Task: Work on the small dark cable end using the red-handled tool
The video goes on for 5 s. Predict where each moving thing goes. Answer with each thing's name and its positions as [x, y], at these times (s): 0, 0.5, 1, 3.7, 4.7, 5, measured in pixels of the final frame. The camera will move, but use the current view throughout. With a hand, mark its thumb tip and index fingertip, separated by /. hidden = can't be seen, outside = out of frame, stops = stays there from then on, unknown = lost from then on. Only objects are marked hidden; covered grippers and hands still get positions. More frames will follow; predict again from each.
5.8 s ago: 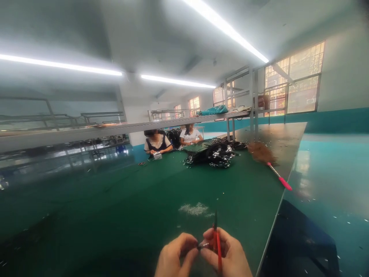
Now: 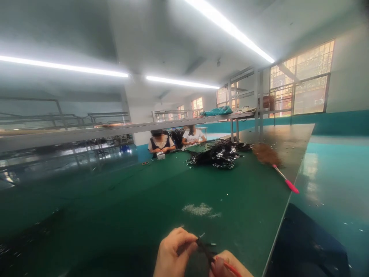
red-handled snips: hidden [214, 237] [226, 235] [225, 251] [220, 244] [226, 243]
thin black cable with metal tips: [199, 242] [198, 244] [201, 243] [200, 246] [199, 249] [203, 250]
left hand: [199, 242]/[200, 247] [198, 247]/[201, 256] [195, 243]/[198, 254] [199, 240]/[195, 263] [199, 251]/[201, 261] [197, 256]/[200, 261]

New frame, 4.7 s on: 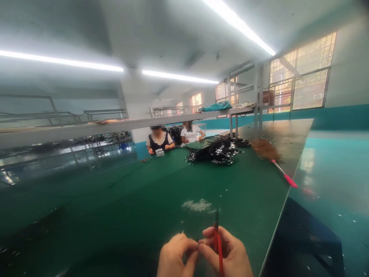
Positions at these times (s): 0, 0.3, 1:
right hand: [198, 244]/[204, 235] [206, 240]/[209, 233] [206, 246]/[209, 231]

